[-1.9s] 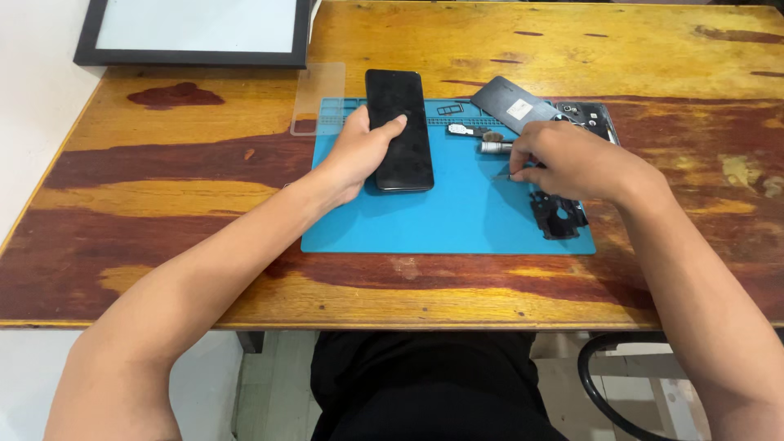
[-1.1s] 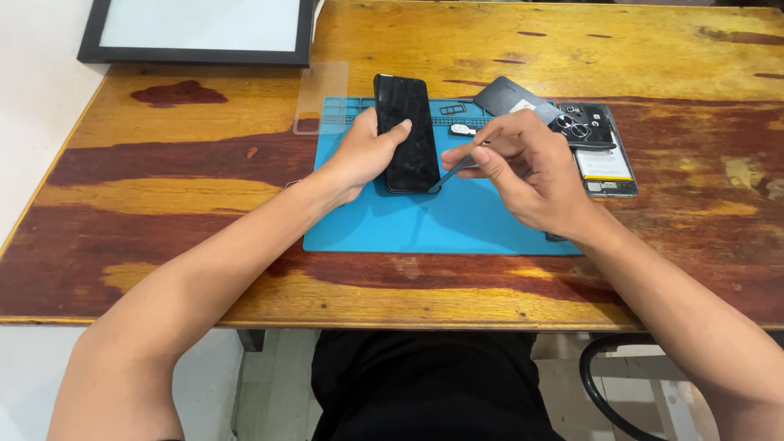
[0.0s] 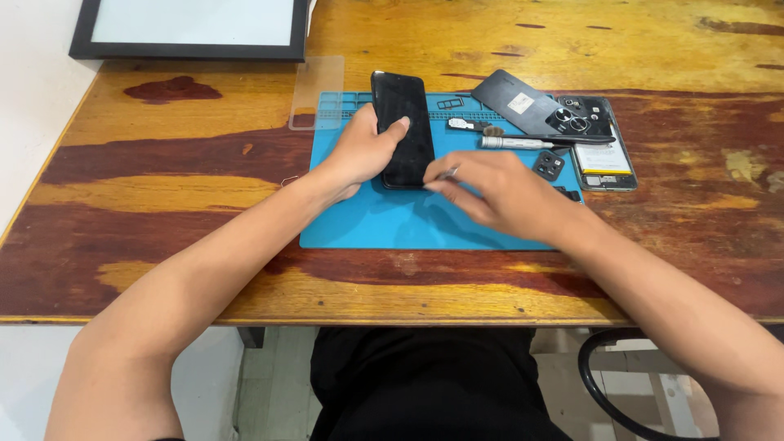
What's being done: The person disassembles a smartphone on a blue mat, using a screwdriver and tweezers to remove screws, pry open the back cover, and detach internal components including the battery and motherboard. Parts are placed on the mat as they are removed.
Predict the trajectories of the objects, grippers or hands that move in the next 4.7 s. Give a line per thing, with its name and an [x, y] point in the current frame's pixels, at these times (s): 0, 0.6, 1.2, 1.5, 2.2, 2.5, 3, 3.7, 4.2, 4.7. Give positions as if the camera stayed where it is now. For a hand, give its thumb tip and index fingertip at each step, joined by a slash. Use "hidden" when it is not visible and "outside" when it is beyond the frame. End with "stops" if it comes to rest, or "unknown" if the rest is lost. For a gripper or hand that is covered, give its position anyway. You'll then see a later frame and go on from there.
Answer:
smartphone body with black screen: [403, 130] [407, 131] [403, 112] [375, 95] [358, 94] [362, 95] [368, 99] [379, 103] [383, 113] [387, 123]
metal pry tool: [448, 173] [471, 178] [507, 142] [488, 137] [490, 116] [481, 174] [471, 183] [458, 192] [469, 203] [465, 200]
left hand: [407, 121]/[410, 118] [411, 121]/[417, 118] [402, 105]/[408, 105] [389, 79]/[390, 84] [373, 76]/[370, 74] [376, 77]/[373, 75] [382, 82]/[380, 82] [401, 95]/[392, 85] [407, 106]/[395, 93] [408, 114]/[401, 110]
right hand: [435, 194]/[429, 178] [441, 193]/[432, 193] [464, 151]/[447, 147] [511, 211]/[456, 91] [593, 96]/[485, 81] [467, 146]/[450, 119] [457, 155]/[441, 135] [447, 162]/[439, 154] [456, 153]/[443, 155] [458, 144]/[455, 156]

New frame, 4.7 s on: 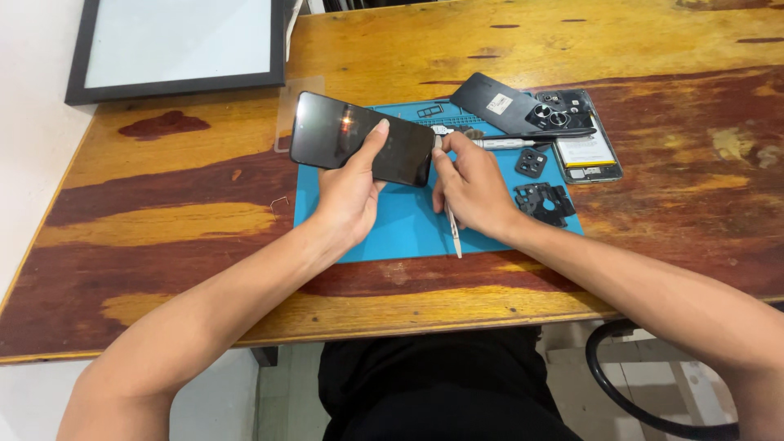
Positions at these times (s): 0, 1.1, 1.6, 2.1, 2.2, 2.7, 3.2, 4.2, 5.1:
smartphone body with black screen: [363, 138] [356, 122] [359, 127] [373, 135] [378, 138] [388, 139] [384, 129] [356, 130] [354, 132]
metal pry tool: [448, 206] [460, 218] [470, 228] [487, 248] [489, 246] [490, 242] [501, 241] hidden hidden
left hand: [382, 127]/[376, 124] [379, 125]/[389, 108] [389, 142]/[394, 119] [398, 165]/[398, 129] [402, 167]/[402, 129] [404, 170]/[399, 131] [397, 163]/[396, 141] [364, 113]/[370, 135] [359, 112]/[367, 132]
right hand: [434, 151]/[434, 163] [426, 169]/[422, 186] [423, 187]/[424, 204] [422, 204]/[416, 203] [417, 205]/[409, 201] [416, 208]/[404, 204] [422, 206]/[415, 203] [407, 216]/[406, 200] [415, 203]/[402, 192]

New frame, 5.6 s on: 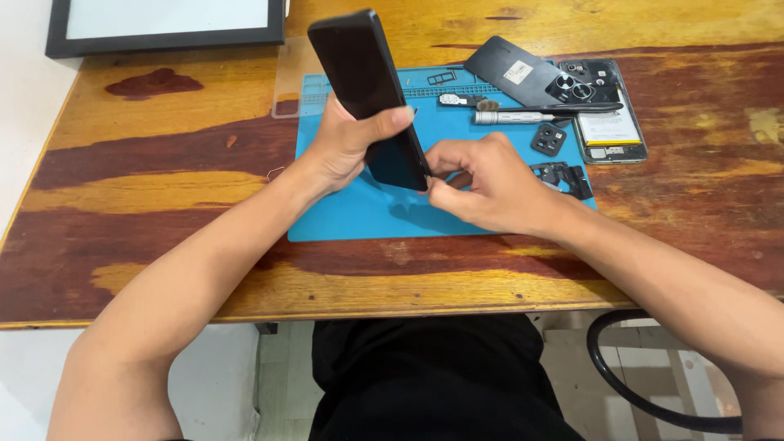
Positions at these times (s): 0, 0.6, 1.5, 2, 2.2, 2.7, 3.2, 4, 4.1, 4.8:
smartphone body with black screen: [374, 103] [388, 118] [413, 125] [416, 132] [418, 132] [426, 135] [430, 126] [418, 130] [420, 130] [384, 119]
black phone midframe: hidden hidden hidden hidden hidden [443, 92] [460, 97] [467, 100] [469, 101] [479, 100]
left hand: [409, 115]/[400, 93] [416, 148]/[412, 108] [439, 170]/[433, 113] [445, 182]/[444, 135] [446, 183]/[446, 134] [455, 189]/[455, 123] [469, 164]/[411, 60] [458, 160]/[399, 78] [459, 159]/[401, 82] [404, 117]/[374, 55]
right hand: [429, 187]/[422, 180] [436, 176]/[442, 154] [451, 150]/[452, 125] [463, 129]/[458, 82] [467, 120]/[460, 90] [478, 108]/[472, 94] [487, 99]/[487, 88] [515, 58]/[510, 58] [521, 53]/[514, 57] [554, 40]/[541, 45]

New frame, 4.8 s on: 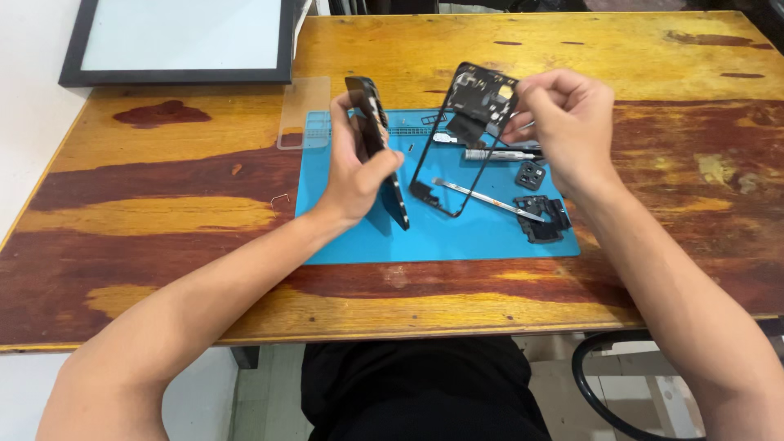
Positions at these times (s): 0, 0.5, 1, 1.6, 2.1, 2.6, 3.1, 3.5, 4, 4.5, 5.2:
smartphone body with black screen: [379, 152] [371, 141] [361, 140] [363, 143] [369, 143] [377, 147] [399, 178] [417, 201] [411, 207] [396, 209] [398, 208]
metal pry tool: [489, 201] [489, 201] [489, 201] [489, 201] [489, 201] [489, 201] [489, 201] [489, 201] [486, 191] [482, 181] [486, 172]
black phone midframe: [464, 138] [609, 125] [638, 140] [578, 143] [569, 152] [566, 132] stops
white battery with yellow edges: hidden hidden [368, 162] [371, 162] [377, 165] [376, 172] [397, 198] [407, 218] [401, 207] [389, 207] [387, 207]
left hand: [397, 151]/[371, 96] [380, 131]/[366, 102] [362, 120]/[372, 107] [362, 121]/[378, 110] [374, 139]/[400, 104] [380, 161]/[404, 147] [402, 169]/[451, 171] [441, 170]/[447, 181] [407, 242]/[420, 158] [377, 239]/[413, 183] [376, 237]/[407, 186]
right hand: [529, 90]/[518, 94] [621, 56]/[613, 68] [649, 89]/[645, 96] [579, 91]/[575, 95] [561, 97]/[578, 90] [471, 146]/[478, 118] [464, 137]/[457, 106] [456, 154]/[462, 169] [450, 171]/[463, 192] [486, 192]/[482, 182] [488, 184]/[486, 169]

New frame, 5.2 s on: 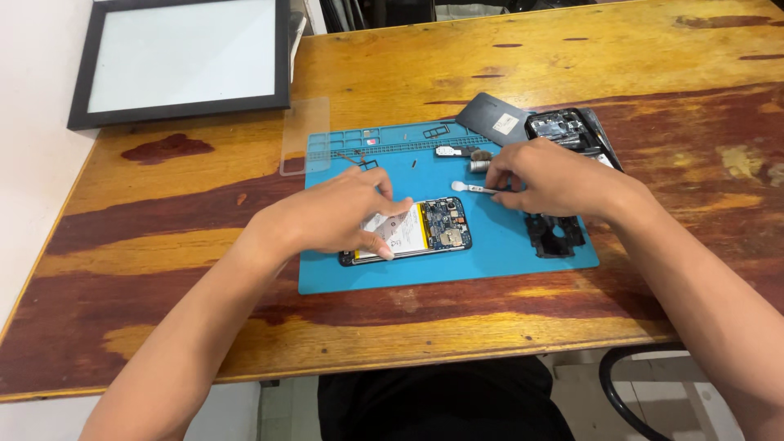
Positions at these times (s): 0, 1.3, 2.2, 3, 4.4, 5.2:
smartphone body with black screen: [405, 232] [401, 232] [400, 234] [392, 218] [407, 218] [408, 216]
metal pry tool: [496, 192] [503, 110] [472, 170] [482, 169] [491, 189] [489, 187]
white battery with yellow edges: [394, 232] [399, 230] [398, 231] [389, 221] [404, 217] [404, 218]
left hand: [385, 263]/[414, 208] [410, 258]/[398, 224] [411, 270]/[394, 216] [411, 238]/[377, 198] [417, 244]/[396, 197] [419, 244]/[432, 198]
right hand: [498, 201]/[494, 185] [538, 128]/[505, 107] [475, 156]/[472, 171] [494, 162]/[487, 163] [509, 179]/[503, 175] [509, 176]/[503, 169]

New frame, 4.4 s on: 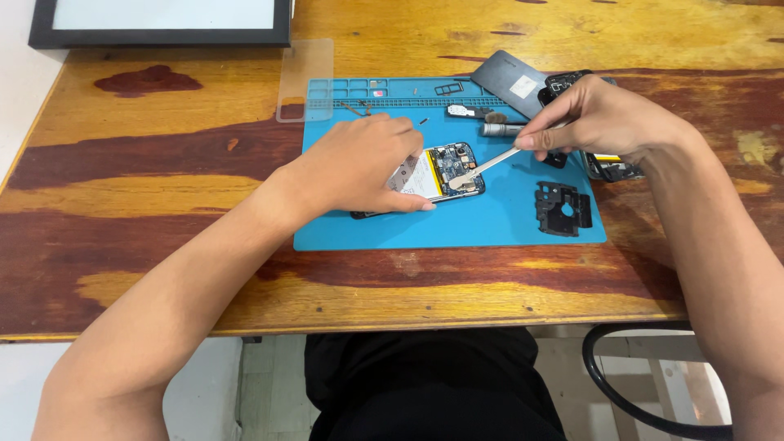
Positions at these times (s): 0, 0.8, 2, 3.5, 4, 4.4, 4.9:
metal pry tool: [511, 153] [508, 151] [506, 146] [513, 109] [520, 103] [523, 97] [548, 91]
white battery with yellow edges: [414, 179] [414, 179] [416, 180] [416, 178] [416, 175] [413, 177] [355, 117]
left hand: [426, 207]/[406, 157] [429, 207]/[445, 160] [430, 209]/[447, 159] [430, 209]/[409, 159] [428, 209]/[418, 145] [432, 195]/[428, 149] [368, 88]/[363, 85]
right hand: [526, 146]/[519, 142] [526, 144]/[520, 135] [519, 139]/[515, 133] [530, 100]/[535, 107] [534, 94]/[539, 99] [538, 89]/[540, 89] [539, 85]/[546, 85]

